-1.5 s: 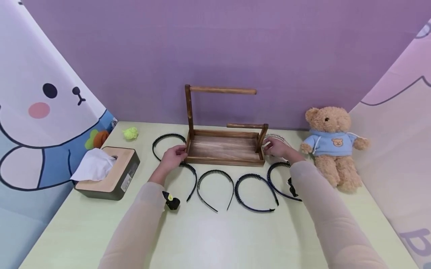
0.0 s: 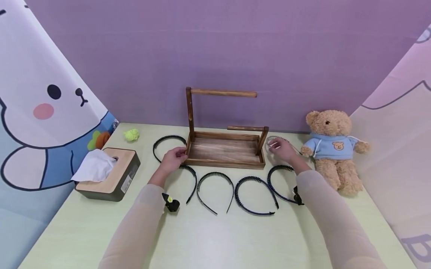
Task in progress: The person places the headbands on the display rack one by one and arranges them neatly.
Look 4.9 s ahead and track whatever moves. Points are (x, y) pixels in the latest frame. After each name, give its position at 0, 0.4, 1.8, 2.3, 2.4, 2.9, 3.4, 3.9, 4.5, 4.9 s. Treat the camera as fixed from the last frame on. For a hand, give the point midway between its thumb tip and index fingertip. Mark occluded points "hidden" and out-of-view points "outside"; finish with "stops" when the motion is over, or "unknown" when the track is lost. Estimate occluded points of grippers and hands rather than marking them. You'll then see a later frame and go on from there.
pale pink toothed headband: (275, 143) (275, 140) (268, 108) (260, 101) (259, 100) (249, 101) (225, 104) (206, 103) (197, 103) (195, 102)
right hand: (268, 147) (275, 143) (272, 106) (261, 102) (260, 100) (248, 103) (225, 107) (205, 107) (194, 106) (193, 106)

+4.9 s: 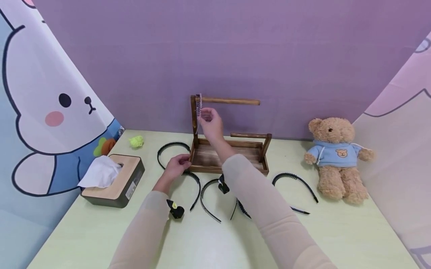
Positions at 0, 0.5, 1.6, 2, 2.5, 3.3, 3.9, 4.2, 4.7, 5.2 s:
navy toothed headband: (295, 192) (295, 192) (295, 192) (295, 192) (288, 190) (289, 192) (291, 183) (292, 181) (288, 164) (286, 147)
right hand: (198, 113) (208, 114) (269, 153) (276, 171) (273, 184) (270, 186) (278, 176) (280, 173) (288, 163) (293, 146)

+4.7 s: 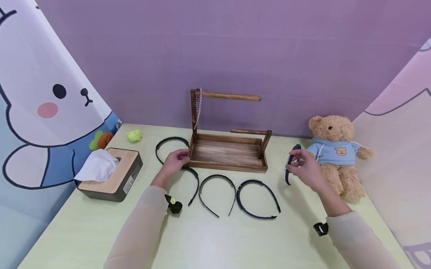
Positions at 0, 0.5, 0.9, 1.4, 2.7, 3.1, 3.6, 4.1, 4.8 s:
navy toothed headband: (292, 163) (291, 144) (291, 122) (277, 109) (236, 108) (221, 108) (209, 107) stops
right hand: (287, 160) (293, 143) (295, 123) (282, 112) (234, 110) (218, 108) (206, 108) (203, 108) (215, 114)

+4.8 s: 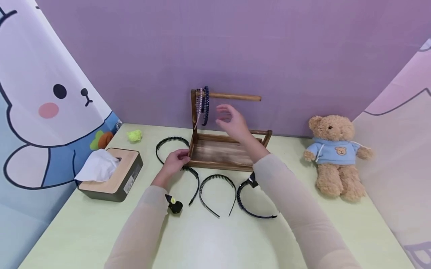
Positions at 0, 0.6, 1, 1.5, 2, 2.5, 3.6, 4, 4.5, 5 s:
navy toothed headband: (256, 199) (256, 199) (256, 199) (256, 199) (257, 198) (261, 194) (264, 189) (270, 175) (289, 135) (277, 114)
right hand: (215, 114) (238, 150) (245, 178) (239, 198) (236, 203) (241, 201) (253, 183) (266, 168) (290, 132) (278, 112)

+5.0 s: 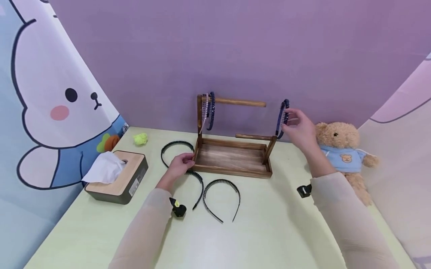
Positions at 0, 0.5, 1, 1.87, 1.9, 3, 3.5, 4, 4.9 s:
navy toothed headband: (282, 119) (264, 112) (245, 112) (221, 111) stops
right hand: (282, 117) (266, 112) (244, 110) (218, 109) (218, 109) (218, 110) (249, 121) (274, 144) (268, 166)

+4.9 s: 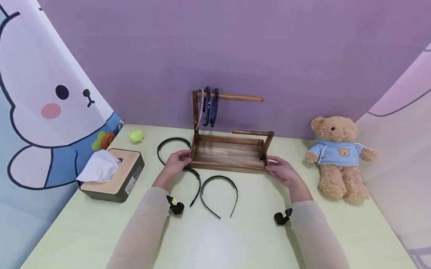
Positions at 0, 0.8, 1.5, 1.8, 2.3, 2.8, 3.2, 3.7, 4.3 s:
left hand: (189, 156) (179, 147) (162, 146) (161, 146) (160, 147) (160, 146) (160, 143) (161, 144) (169, 138)

